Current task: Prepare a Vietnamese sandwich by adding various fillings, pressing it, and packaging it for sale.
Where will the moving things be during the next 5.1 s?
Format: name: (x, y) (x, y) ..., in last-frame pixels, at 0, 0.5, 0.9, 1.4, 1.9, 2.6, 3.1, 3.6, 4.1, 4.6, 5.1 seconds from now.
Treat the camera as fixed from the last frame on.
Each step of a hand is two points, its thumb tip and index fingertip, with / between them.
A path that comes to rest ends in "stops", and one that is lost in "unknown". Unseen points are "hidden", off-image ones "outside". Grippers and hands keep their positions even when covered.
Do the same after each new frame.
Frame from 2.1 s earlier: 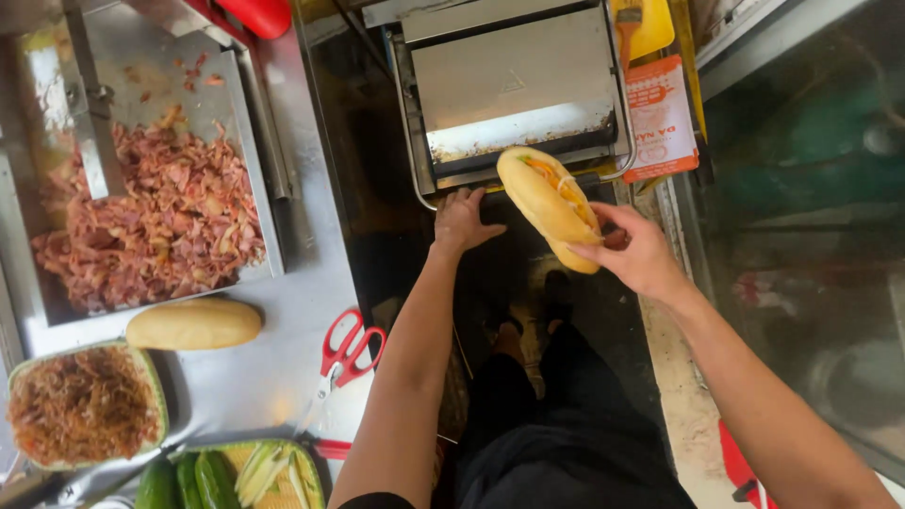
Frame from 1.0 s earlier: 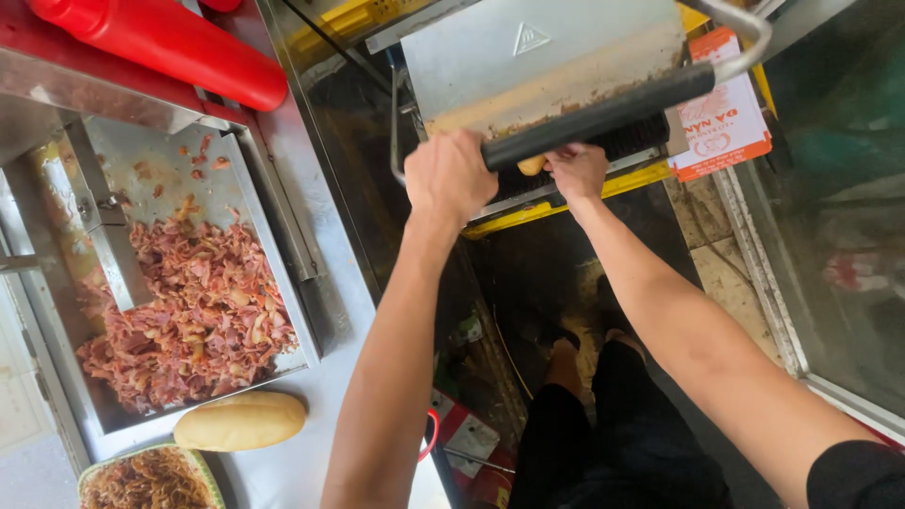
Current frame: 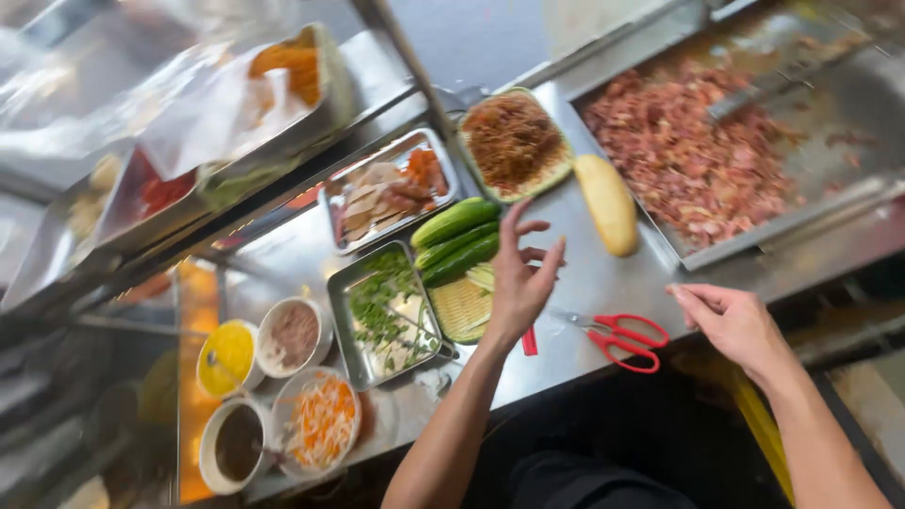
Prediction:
red-handled scissors: (608, 334) (608, 334) (586, 289) (531, 256) (577, 271) (538, 316) (537, 300) (521, 282) (561, 283) (614, 257) (619, 238)
plain bread roll: hidden hidden hidden hidden (4, 177) (211, 188) (208, 192) (192, 199) (351, 199) (285, 157) (285, 157)
left hand: (563, 251)/(530, 203) outside outside (138, 24)/(99, 22) (306, 191)/(335, 162) (428, 178)/(448, 164) (443, 206)/(464, 193) (445, 222)/(451, 204) (474, 208)/(468, 214) (449, 165)/(445, 164) unknown
right hand: (679, 296)/(671, 292) (576, 281)/(576, 270) (604, 290)/(607, 279) (550, 275)/(551, 256) (579, 301)/(587, 259) (521, 330)/(509, 332) (511, 314)/(513, 308) (507, 288)/(493, 296) (545, 297)/(535, 297) (607, 270)/(591, 274) (615, 258)/(601, 260)

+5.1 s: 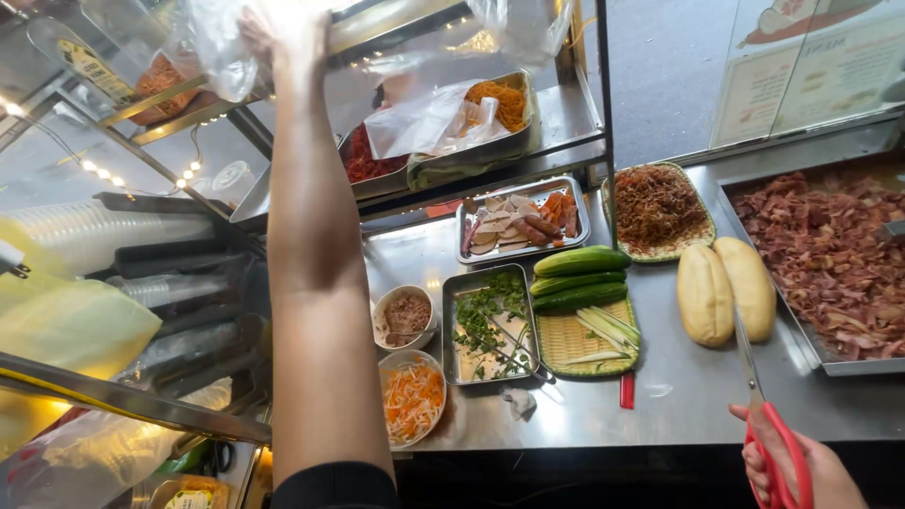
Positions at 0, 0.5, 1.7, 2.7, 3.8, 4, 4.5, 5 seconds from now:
red-handled scissors: (756, 399) (693, 384) (808, 385) (681, 375) (686, 417) (695, 420) (722, 462) (760, 437)
plain bread roll: hidden hidden (668, 349) (582, 313) (646, 337) (654, 347) (616, 340) (671, 371)
right hand: (765, 424)/(735, 418) (695, 401)/(673, 398) (715, 405)/(756, 367) (685, 414)/(669, 374) (694, 438)/(664, 432) (713, 430)/(668, 429) (743, 479)/(699, 475) (778, 457)/(733, 442)

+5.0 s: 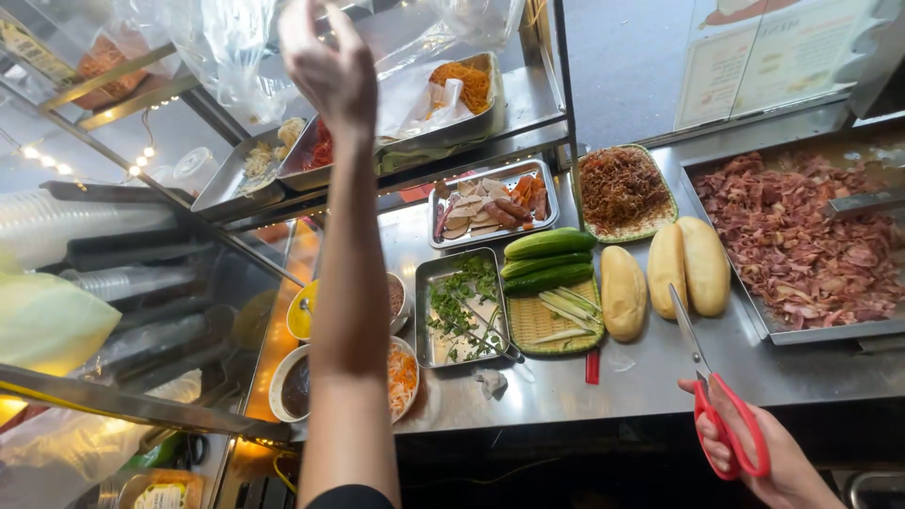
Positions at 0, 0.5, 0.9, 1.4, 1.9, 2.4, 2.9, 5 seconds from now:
red-handled scissors: (704, 376) (680, 416) (606, 440) (656, 380) (623, 440) (630, 402) (618, 392) (618, 379)
plain bread roll: hidden hidden hidden (618, 423) (536, 290) (594, 306) (597, 313) (650, 234)
left hand: (337, 23)/(338, 37) (472, 155)/(469, 145) (414, 376)/(383, 337) (505, 431)/(485, 389) (496, 266)/(524, 262) (554, 289)/(572, 281) (557, 311)/(568, 304) (99, 78)/(115, 72)
right hand: (718, 391)/(681, 383) (698, 434)/(662, 428) (612, 451)/(586, 445) (623, 427)/(617, 381) (639, 473)/(602, 445) (639, 428)/(612, 412) (629, 409)/(598, 403) (625, 396)/(600, 392)

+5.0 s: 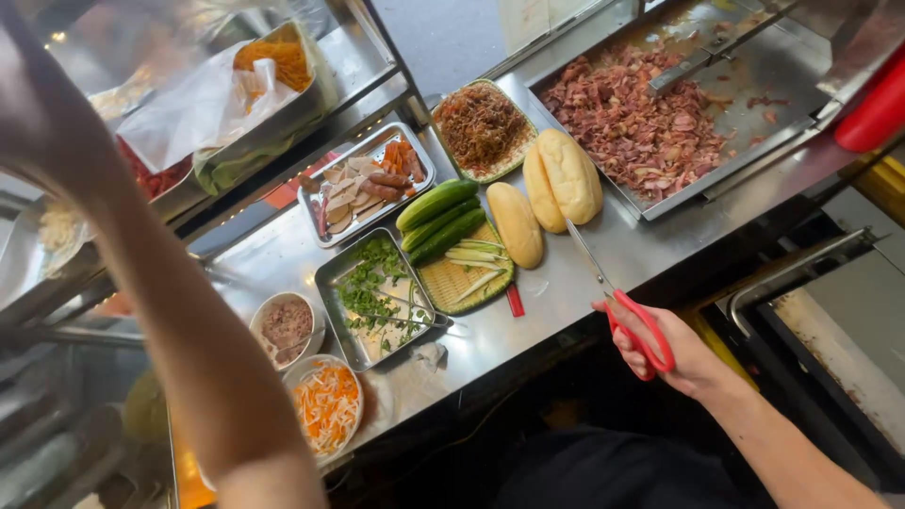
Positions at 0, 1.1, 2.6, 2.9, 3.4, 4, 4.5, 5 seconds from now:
red-handled scissors: (612, 294) (597, 260) (644, 319) (636, 309) (634, 315) (639, 314) (615, 302) (608, 294)
plain bread roll: hidden (483, 218) (550, 182) (553, 185) (541, 177) (536, 173) (543, 196) (550, 208)
left hand: outside (477, 235)/(501, 205) (513, 169)/(538, 178) (527, 177)/(540, 188) (503, 176)/(521, 180) (494, 177)/(518, 165) (504, 204)/(527, 190) (520, 222)/(520, 203)
right hand: (621, 309)/(596, 308) (598, 275)/(581, 271) (658, 342)/(626, 334) (649, 327)/(614, 320) (635, 335)/(613, 332) (658, 331)/(617, 334) (630, 315)/(592, 321) (623, 301)/(584, 313)

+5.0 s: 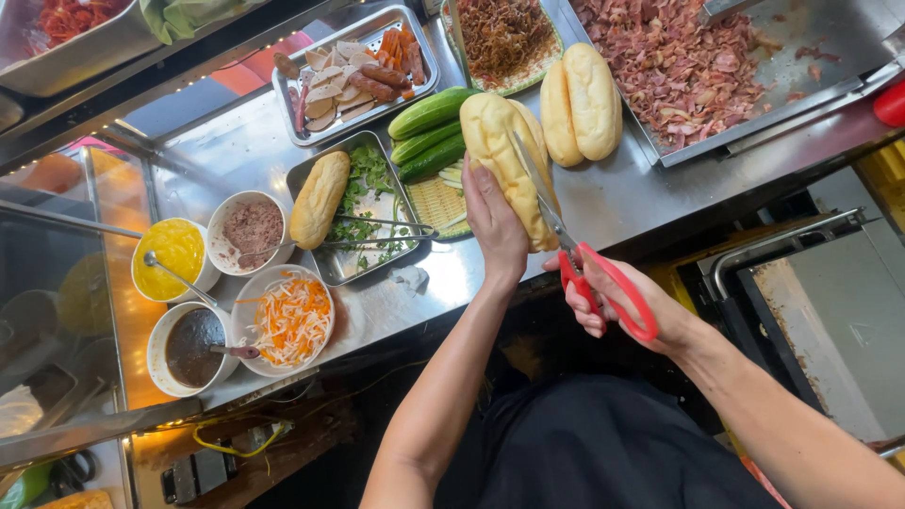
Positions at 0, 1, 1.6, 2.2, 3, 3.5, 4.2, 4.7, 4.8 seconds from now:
red-handled scissors: (571, 249) (630, 233) (573, 241) (682, 172) (584, 265) (587, 234) (556, 234) (563, 240) (575, 252)
plain bread roll: (509, 170) (528, 124) stops
plain bread roll: (318, 199) (319, 169) (409, 155) (562, 226) (480, 115) (516, 130) (494, 156) (487, 193) (474, 176)
left hand: (478, 170)/(479, 146) (376, 144)/(350, 126) (390, 139)/(438, 131) (501, 199)/(549, 187) (433, 84)/(460, 73) (485, 126)/(473, 112) (469, 167)/(449, 136) (473, 196)/(454, 167) (461, 173)/(441, 150)
right hand: (587, 258)/(546, 269) (647, 245)/(614, 248) (584, 261)/(562, 257) (647, 209)/(650, 177) (605, 287)/(564, 278) (598, 256)/(566, 250) (573, 249)/(530, 251) (572, 253)/(540, 257) (576, 278)/(569, 265)

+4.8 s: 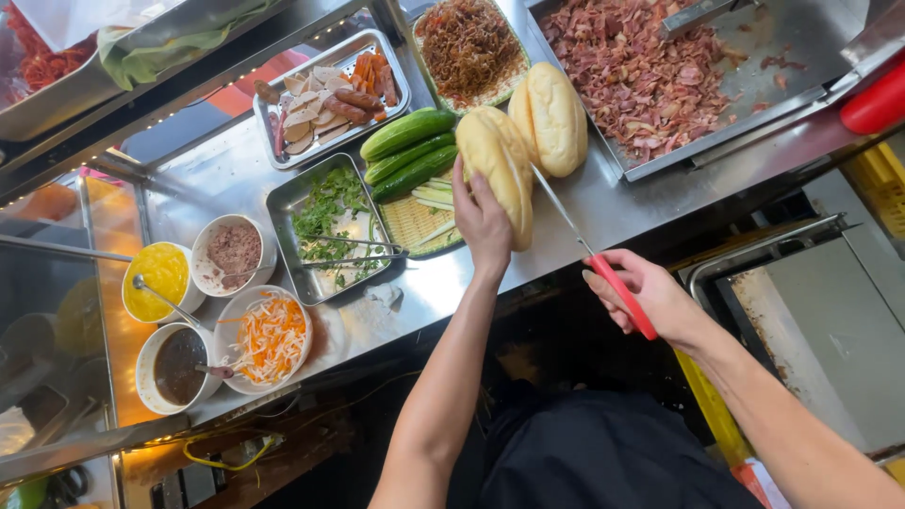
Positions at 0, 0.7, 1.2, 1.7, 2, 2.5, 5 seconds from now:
steel sandwich press lid with handle: (820, 328) (820, 328) (820, 328) outside outside outside hidden
red-handled scissors: (591, 254) (651, 264) (813, 425) (813, 425) (813, 425) (813, 425) hidden
plain bread roll: (493, 178) (509, 194) (509, 194) hidden hidden hidden hidden
left hand: (479, 173)/(461, 150) (551, 247)/(561, 237) outside outside outside outside unknown
right hand: (592, 282)/(586, 269) (635, 281)/(644, 285) outside outside outside outside outside

